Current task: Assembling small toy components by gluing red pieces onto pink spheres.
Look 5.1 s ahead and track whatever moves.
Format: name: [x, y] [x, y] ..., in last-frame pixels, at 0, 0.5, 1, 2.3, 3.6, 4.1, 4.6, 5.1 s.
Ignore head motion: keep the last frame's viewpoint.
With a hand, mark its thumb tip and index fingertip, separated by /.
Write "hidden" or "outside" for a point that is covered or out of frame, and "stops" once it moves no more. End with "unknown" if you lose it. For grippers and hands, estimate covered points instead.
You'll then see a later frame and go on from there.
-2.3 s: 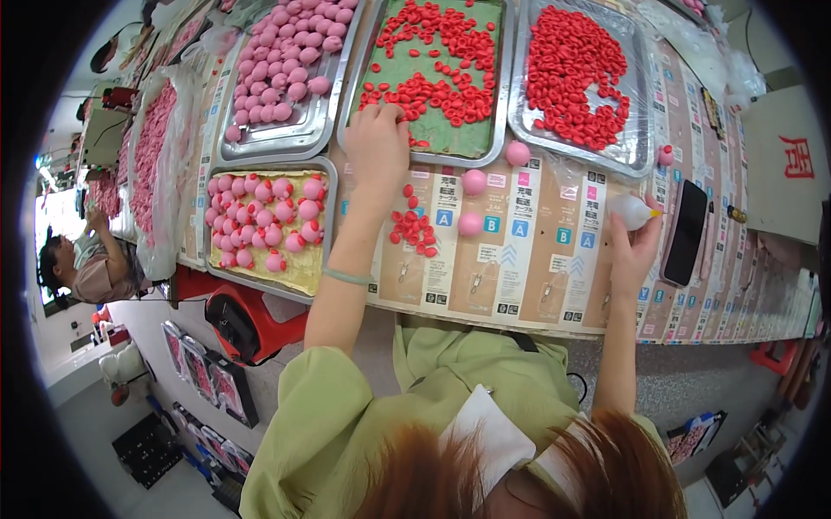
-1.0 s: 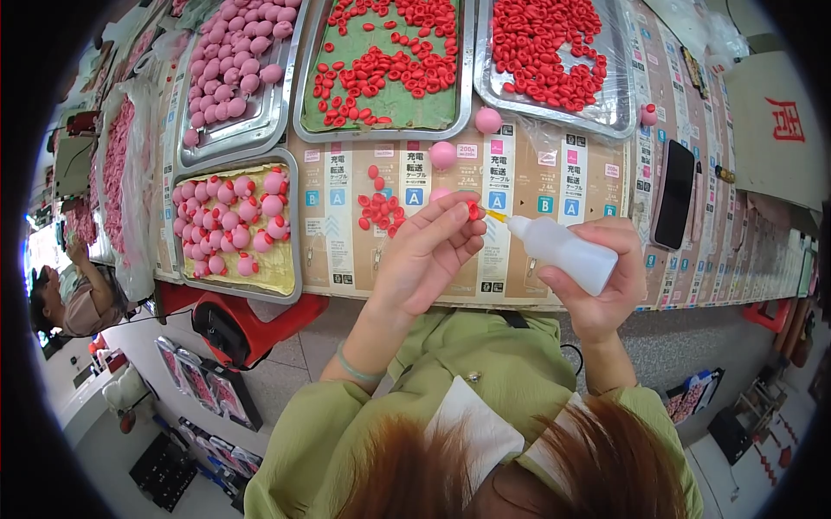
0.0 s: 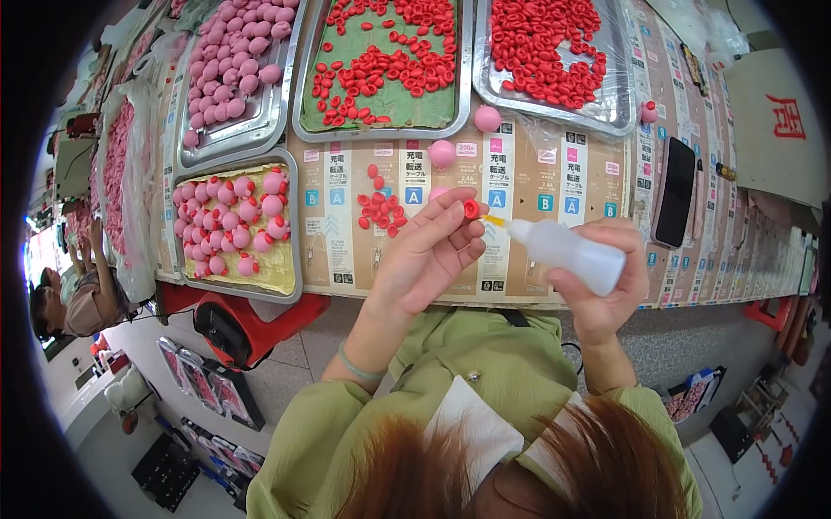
white glue bottle with yellow nozzle: [571, 254] [601, 175] stops
pink toy sphere: [439, 195] [439, 195] [441, 202] [488, 213] [507, 233] [511, 236] [510, 243] [510, 226]
small red plastic piece: [471, 209] [429, 209] [404, 222] hidden [491, 231] [487, 236] [490, 244] [491, 234]
left hand: [450, 208]/[468, 192] [408, 210]/[428, 193] [385, 223]/[397, 206] [461, 210]/[466, 201] [472, 216]/[504, 215] [474, 220]/[509, 220] [482, 234]/[502, 232] [494, 252]/[486, 203]
right hand: [548, 270]/[592, 233] [597, 186]/[623, 165] [451, 210]/[446, 182] [489, 228]/[494, 198] [526, 212]/[510, 217] [507, 246]/[501, 211] [506, 256]/[497, 222] [516, 246]/[518, 197]

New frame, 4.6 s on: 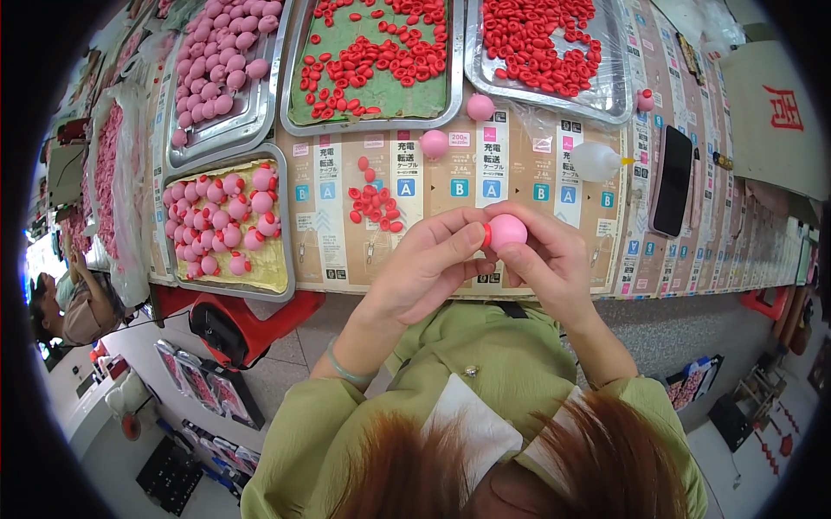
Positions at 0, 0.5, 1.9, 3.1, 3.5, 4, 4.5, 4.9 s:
white glue bottle with yellow nozzle: [595, 161] [595, 161] [595, 161] [571, 220] [554, 234] [553, 234] [564, 226] [600, 162]
pink toy sphere: [506, 234] [506, 216] [501, 193] stops
small red plastic piece: [486, 235] [486, 225] [494, 205] stops
small red plastic piece: [362, 162] [362, 162] [349, 150] [446, 186] [450, 194] [451, 198] [444, 195] [427, 188]
left hand: [477, 225]/[497, 223] [490, 243]/[481, 193] [356, 158]/[353, 146] [430, 190]/[443, 171] [430, 197]/[448, 178] [433, 201]/[448, 181] [428, 198]/[441, 177] [415, 196]/[425, 171]
right hand: [502, 247]/[493, 212] [512, 237]/[513, 186] [602, 194]/[647, 178] [556, 243]/[588, 200] [527, 261]/[574, 215] [530, 257]/[570, 216] [543, 247]/[577, 212] [593, 170]/[621, 154]

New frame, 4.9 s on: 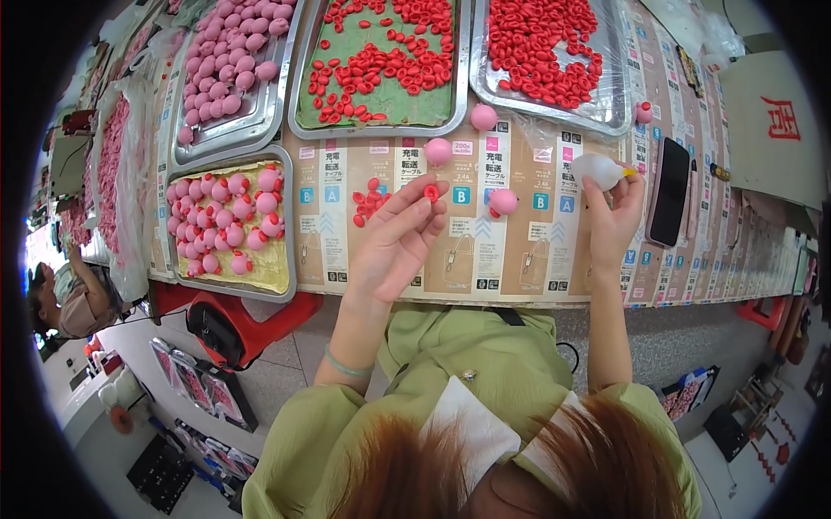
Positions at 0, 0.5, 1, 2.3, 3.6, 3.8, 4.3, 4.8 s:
white glue bottle with yellow nozzle: [599, 171] [596, 172] [596, 172] [596, 172] [596, 172] [596, 172] [611, 187] [544, 215]
pink toy sphere: [504, 201] [512, 196] [499, 213] [509, 230] [267, 182] [247, 180] stops
small red plastic piece: [495, 211] [505, 200] [508, 197] [513, 211] hidden hidden hidden hidden
small red plastic piece: [431, 193] [446, 197] [477, 210] [491, 238] hidden hidden hidden hidden
small red plastic piece: hidden hidden hidden hidden hidden hidden [360, 88] [390, 122]
left hand: [418, 201]/[428, 177] [435, 207]/[442, 183] [473, 223]/[474, 198] [482, 222]/[518, 217] [261, 162]/[247, 152] [335, 107]/[329, 96] [361, 94]/[360, 85] [457, 195]/[473, 181]
right hand: [592, 179]/[619, 164] [513, 210]/[511, 183] [506, 230]/[510, 184] [495, 250]/[510, 202] [588, 224]/[608, 194] [619, 202]/[654, 184] [600, 187]/[616, 162] [538, 234]/[543, 190]

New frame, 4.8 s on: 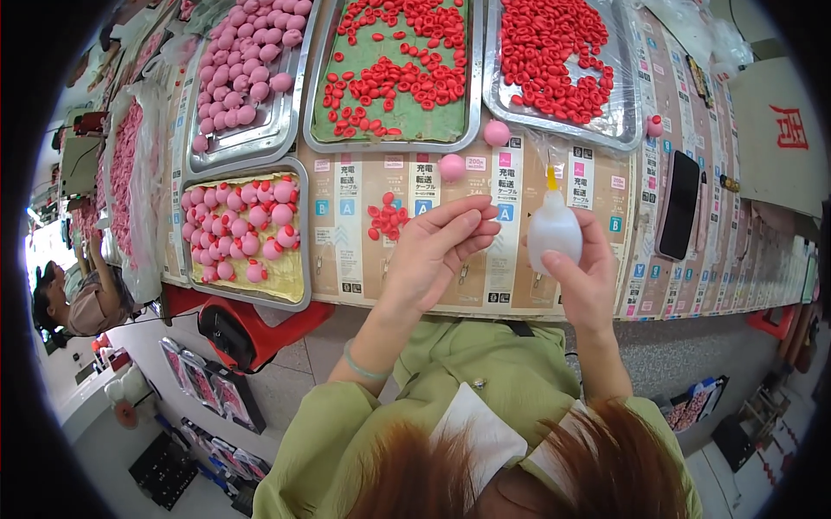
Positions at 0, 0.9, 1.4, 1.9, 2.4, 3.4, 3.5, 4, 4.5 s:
white glue bottle with yellow nozzle: [554, 234] [568, 269] [564, 266] [595, 242] [624, 183] stops
pink toy sphere: [496, 134] [496, 134] [496, 134] [496, 134] [496, 134] [509, 234] [510, 235] [507, 244] [511, 249]
small red plastic piece: [406, 140] [472, 225] [469, 225] [465, 220] [422, 202] [487, 228] [488, 230] [487, 239] [495, 246]
left hand: [470, 213]/[486, 199] [453, 226]/[470, 211] [452, 225]/[469, 210] [443, 221]/[461, 203] [407, 211]/[418, 187] [479, 237]/[485, 214] [481, 241]/[485, 219] [485, 250]/[489, 232] [482, 229]/[517, 230]
right hand: [549, 252]/[554, 208] [539, 289]/[585, 248] [535, 285]/[580, 246] [578, 254]/[610, 226] [618, 199]/[651, 189] [510, 254]/[517, 215] [511, 255]/[517, 220] [509, 263]/[512, 233] [510, 266]/[520, 233]

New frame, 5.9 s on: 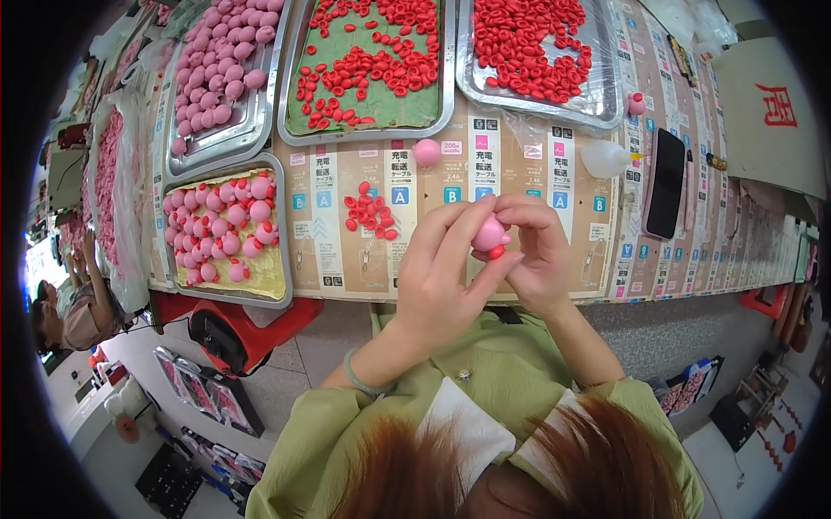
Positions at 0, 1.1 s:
pink toy sphere: [488, 235] [493, 190]
small red plastic piece: [496, 252] [481, 184]
small red plastic piece: [364, 188] [372, 171]
left hand: [505, 255]/[490, 203] [370, 184]/[368, 173]
right hand: [487, 251]/[500, 217] [510, 201]/[524, 164]

